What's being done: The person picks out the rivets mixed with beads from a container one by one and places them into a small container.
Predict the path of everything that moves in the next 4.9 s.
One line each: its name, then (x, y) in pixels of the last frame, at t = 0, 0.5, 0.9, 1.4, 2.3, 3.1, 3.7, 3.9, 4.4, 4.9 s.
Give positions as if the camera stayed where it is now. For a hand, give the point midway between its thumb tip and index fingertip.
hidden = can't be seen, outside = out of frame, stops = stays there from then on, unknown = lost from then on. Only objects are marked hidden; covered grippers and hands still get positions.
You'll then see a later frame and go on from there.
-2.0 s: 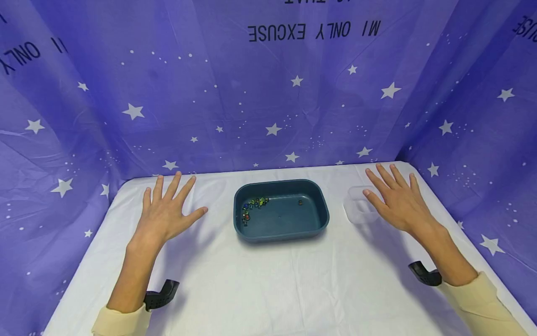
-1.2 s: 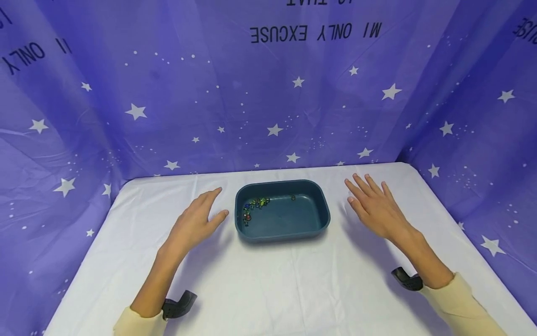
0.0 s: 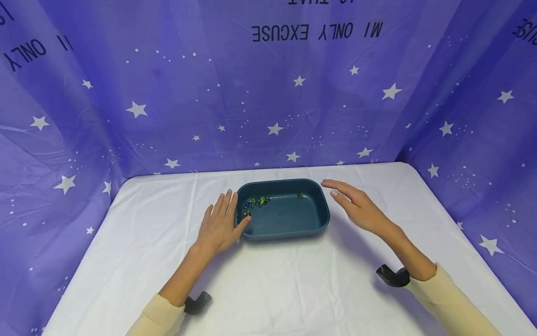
right hand: (326, 188) (301, 187) (284, 192) (269, 198) (267, 198) (267, 201) stops

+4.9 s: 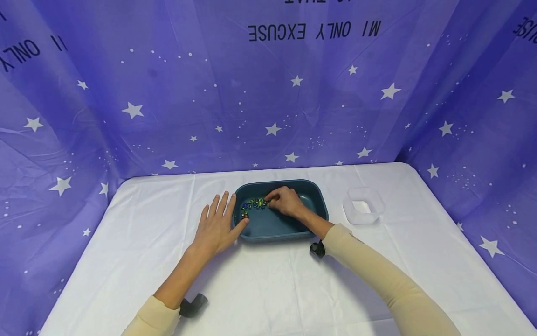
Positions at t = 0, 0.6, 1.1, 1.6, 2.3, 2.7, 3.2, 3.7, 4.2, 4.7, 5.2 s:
small metal rivet: hidden (267, 202) (268, 201) (272, 196) (309, 182) (336, 181) (359, 186) (364, 187) (366, 188) (355, 202) (355, 202)
right hand: (264, 203) (264, 204) (265, 203) (270, 196) (307, 184) (334, 182) (358, 186) (364, 188) (366, 189) (367, 189) (359, 189)

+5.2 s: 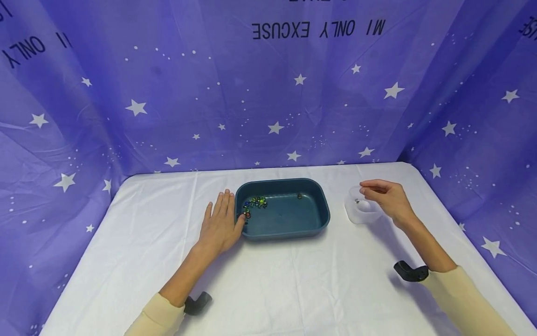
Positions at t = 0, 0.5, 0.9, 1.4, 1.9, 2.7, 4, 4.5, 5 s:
right hand: (361, 188) (324, 188) (299, 194) (277, 202) (267, 206) (265, 204) stops

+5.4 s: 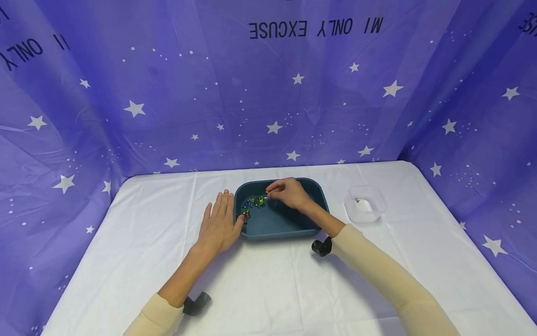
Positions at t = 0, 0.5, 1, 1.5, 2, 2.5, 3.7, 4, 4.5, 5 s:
small metal rivet: (268, 193) (280, 187) (300, 186) (336, 186) (364, 189) (368, 192) (370, 194) (368, 197) (358, 199) (358, 199)
right hand: (266, 195) (278, 189) (299, 187) (334, 187) (364, 188) (367, 192) (370, 194) (370, 194) (353, 190) (318, 188)

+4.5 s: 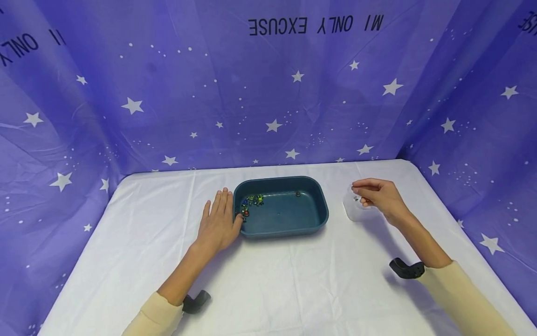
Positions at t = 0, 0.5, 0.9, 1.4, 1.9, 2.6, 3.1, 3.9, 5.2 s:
right hand: (353, 189) (317, 186) (295, 191) (276, 198) (267, 204) (261, 205) (261, 204) (260, 206) (261, 199)

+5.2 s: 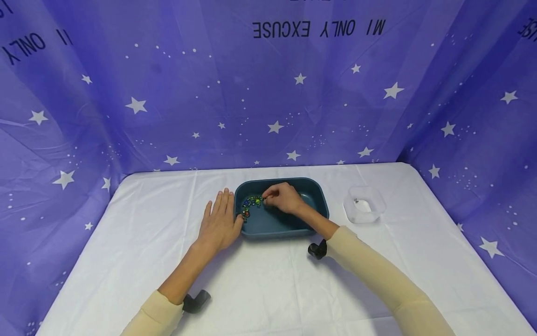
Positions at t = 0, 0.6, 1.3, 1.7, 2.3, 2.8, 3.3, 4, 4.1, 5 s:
small metal rivet: (264, 199) (280, 188) (329, 181) (360, 179) (376, 188) (378, 189) (376, 193) (357, 199) stops
right hand: (263, 200) (279, 189) (327, 181) (358, 182) (375, 188) (377, 190) (377, 190) (355, 183) (348, 183) (287, 189)

